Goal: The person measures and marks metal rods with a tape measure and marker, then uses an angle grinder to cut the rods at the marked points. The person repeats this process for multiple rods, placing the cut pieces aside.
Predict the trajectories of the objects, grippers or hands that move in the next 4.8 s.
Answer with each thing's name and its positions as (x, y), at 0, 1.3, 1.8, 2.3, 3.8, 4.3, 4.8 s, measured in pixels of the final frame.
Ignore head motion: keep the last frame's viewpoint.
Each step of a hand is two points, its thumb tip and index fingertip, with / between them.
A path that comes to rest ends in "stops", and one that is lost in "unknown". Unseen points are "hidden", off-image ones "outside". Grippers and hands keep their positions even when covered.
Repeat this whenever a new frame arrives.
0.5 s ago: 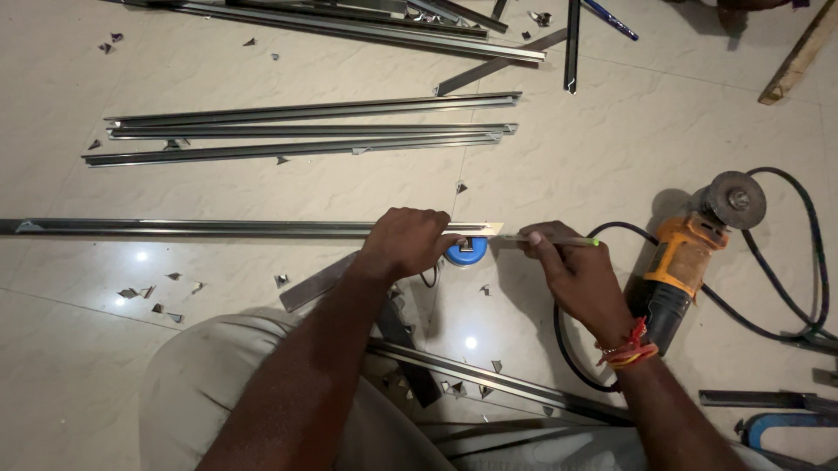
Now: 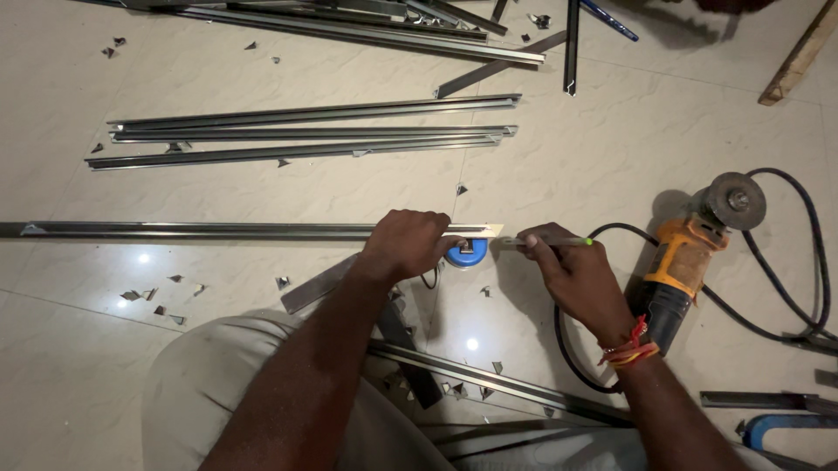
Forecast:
long metal channel rod with a shorter piece stacked on it: (249, 230) (258, 220) (291, 229) (293, 224) (376, 230) (382, 236) (387, 231)
left hand: (461, 244)/(440, 237) (476, 230)/(455, 226) (516, 238)/(502, 238) (516, 234)/(515, 202) (506, 249)/(471, 246) (523, 261)/(491, 254) (531, 259)/(504, 252)
right hand: (530, 235)/(522, 238) (534, 229)/(519, 244) (540, 222)/(529, 246) (544, 227)/(530, 245) (783, 281)/(785, 284) unknown

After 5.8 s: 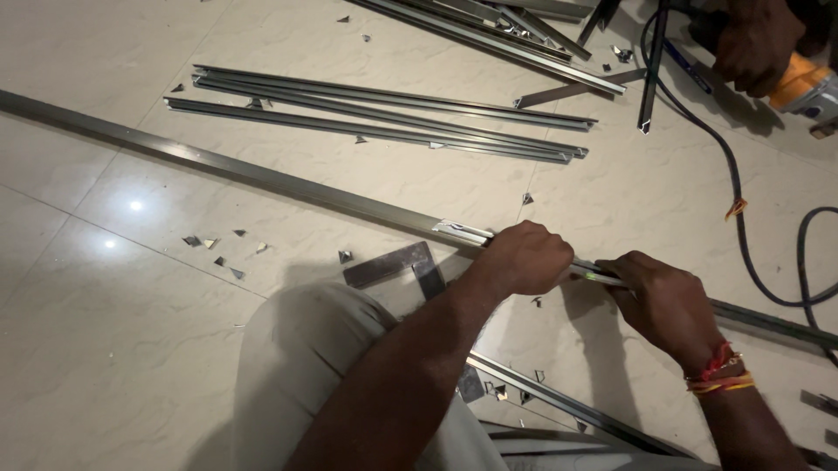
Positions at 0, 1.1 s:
long metal channel rod with a shorter piece stacked on it: (426, 225) (407, 223)
white marker pen with green tip: (610, 280) (450, 228)
right hand: (607, 286)/(605, 272) (453, 240)/(466, 225)

